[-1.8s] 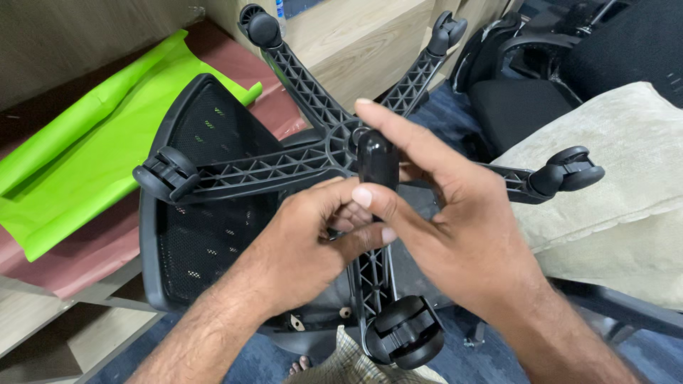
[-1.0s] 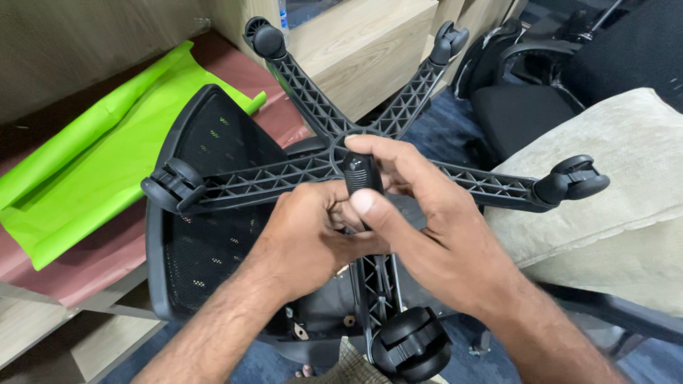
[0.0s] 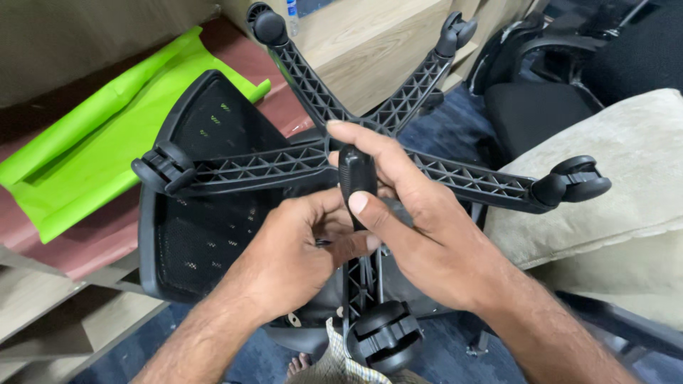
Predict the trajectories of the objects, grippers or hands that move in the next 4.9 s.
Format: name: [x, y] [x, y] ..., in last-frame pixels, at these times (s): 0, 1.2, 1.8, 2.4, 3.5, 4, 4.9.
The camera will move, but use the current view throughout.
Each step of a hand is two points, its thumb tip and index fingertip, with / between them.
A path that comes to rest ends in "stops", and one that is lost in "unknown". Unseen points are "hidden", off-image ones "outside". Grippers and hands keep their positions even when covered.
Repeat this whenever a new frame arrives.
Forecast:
black-handled screwdriver: [357, 183] [351, 195] [355, 190] [354, 187] [329, 184] [334, 174] [336, 174]
left hand: [381, 241]/[387, 210] [366, 259]/[350, 225] [351, 251]/[352, 208] [362, 241]/[374, 204] [344, 242]/[333, 218] [331, 236]/[340, 198] [344, 235]/[349, 205]
right hand: [353, 203]/[338, 127] [328, 220]/[318, 160] [316, 208]/[319, 157] [316, 204]/[328, 145] [292, 201]/[295, 142] [302, 182]/[298, 130] [310, 186]/[298, 129]

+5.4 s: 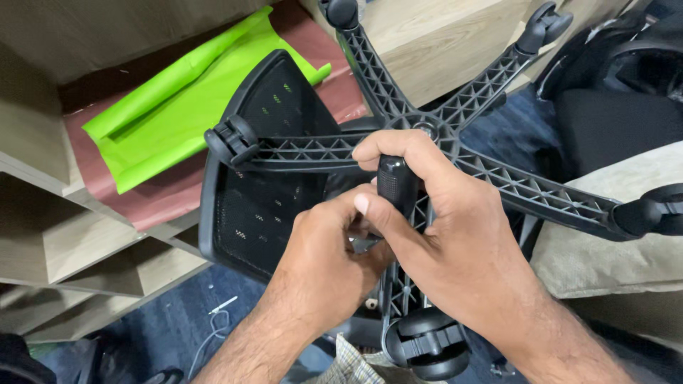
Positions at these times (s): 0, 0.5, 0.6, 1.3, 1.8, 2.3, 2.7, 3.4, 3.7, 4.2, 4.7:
black-handled screwdriver: [397, 192] [398, 195] [399, 189] [392, 179] [398, 183] [387, 187] [398, 186] [405, 228] [412, 219] [403, 220] [404, 228]
left hand: [387, 250]/[389, 214] [394, 248]/[388, 220] [399, 254]/[400, 218] [392, 244]/[392, 209] [387, 248]/[388, 230] [381, 232]/[395, 189] [375, 233]/[395, 184] [384, 266]/[386, 234] [399, 275]/[402, 226] [416, 254]/[390, 243] [396, 278]/[387, 243]
right hand: [363, 200]/[366, 154] [367, 207]/[369, 149] [370, 205]/[371, 143] [370, 195]/[370, 131] [364, 196]/[380, 133] [350, 202]/[375, 144] [357, 194]/[382, 138] [363, 239]/[385, 177] [399, 239]/[399, 169] [384, 257]/[400, 185] [368, 249]/[387, 190]

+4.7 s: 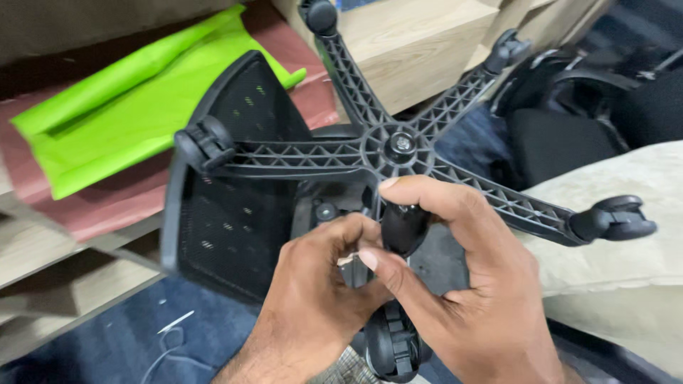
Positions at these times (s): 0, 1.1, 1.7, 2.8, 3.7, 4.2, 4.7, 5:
black-handled screwdriver: [403, 233] [371, 213] [383, 210] [398, 194] [409, 181] [417, 168] [397, 185] [409, 176]
left hand: [390, 284]/[378, 249] [337, 268]/[376, 230] [350, 257]/[373, 229] [397, 253]/[384, 221] [395, 247]/[395, 230] [413, 237]/[409, 214] [389, 243]/[383, 219] [406, 236]/[397, 205]
right hand: [375, 253]/[397, 193] [331, 227]/[356, 160] [340, 212]/[366, 150] [371, 210]/[395, 138] [396, 210]/[411, 119] [408, 200]/[416, 103] [385, 207]/[388, 143] [401, 187]/[386, 140]

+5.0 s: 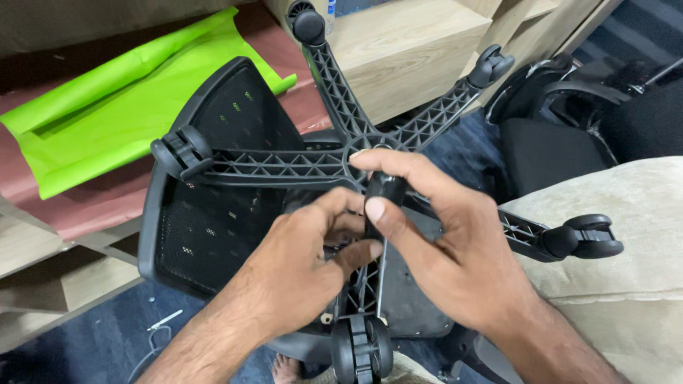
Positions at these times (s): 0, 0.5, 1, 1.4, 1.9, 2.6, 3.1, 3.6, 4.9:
black-handled screwdriver: [384, 194] [370, 206] [366, 205] [375, 202] [383, 207] [391, 203] [393, 217] [386, 228] [359, 224]
left hand: [380, 251]/[375, 220] [360, 260]/[358, 223] [369, 256]/[353, 227] [370, 250]/[372, 208] [380, 258]/[370, 228] [399, 253]/[388, 209] [396, 260]/[388, 225] [384, 268]/[371, 236] [341, 275]/[350, 232]
right hand: [373, 206]/[361, 159] [348, 220]/[345, 174] [347, 214]/[340, 173] [355, 220]/[347, 169] [374, 226]/[369, 168] [388, 219]/[372, 168] [380, 221]/[375, 179] [355, 233]/[369, 175] [352, 234]/[343, 178]

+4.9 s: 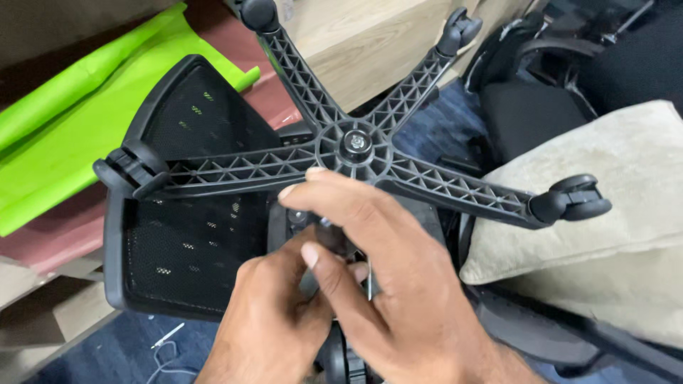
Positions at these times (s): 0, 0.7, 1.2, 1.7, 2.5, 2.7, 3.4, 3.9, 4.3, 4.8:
black-handled screwdriver: [335, 237] [370, 248] [373, 240] [356, 226] [344, 218] [344, 221] [356, 214] [370, 219] [377, 217] [361, 221]
left hand: [327, 288]/[333, 241] [372, 281]/[371, 243] [372, 273]/[368, 237] [362, 290]/[360, 228] [327, 262]/[339, 234] [353, 275]/[362, 222] [369, 258]/[372, 222] [376, 256]/[362, 221] [379, 248]/[371, 229] [357, 271]/[354, 237]
right hand: [320, 254]/[300, 198] [364, 269]/[340, 217] [358, 263]/[353, 206] [344, 249]/[335, 181] [300, 244]/[313, 171] [321, 240]/[316, 179] [359, 233]/[329, 175] [379, 249]/[363, 183] [383, 251]/[374, 175] [373, 249]/[348, 178]

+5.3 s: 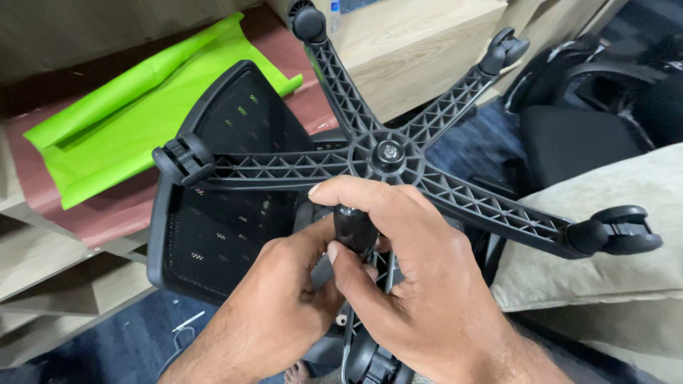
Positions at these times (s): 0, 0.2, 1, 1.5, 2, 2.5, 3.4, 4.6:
black-handled screwdriver: [355, 230] [349, 229] [335, 212] [329, 213] [343, 221] [341, 224] [358, 212] [383, 245]
left hand: [342, 289]/[366, 239] [334, 274]/[355, 235] [344, 267]/[346, 239] [350, 261]/[352, 224] [349, 278]/[349, 240] [354, 280]/[354, 231] [369, 278]/[342, 262] [389, 291]/[377, 257]
right hand: [338, 252]/[326, 186] [323, 250]/[322, 186] [307, 234]/[309, 169] [307, 241]/[306, 167] [307, 251]/[311, 184] [321, 258]/[317, 177] [329, 251]/[335, 159] [359, 277]/[364, 205]

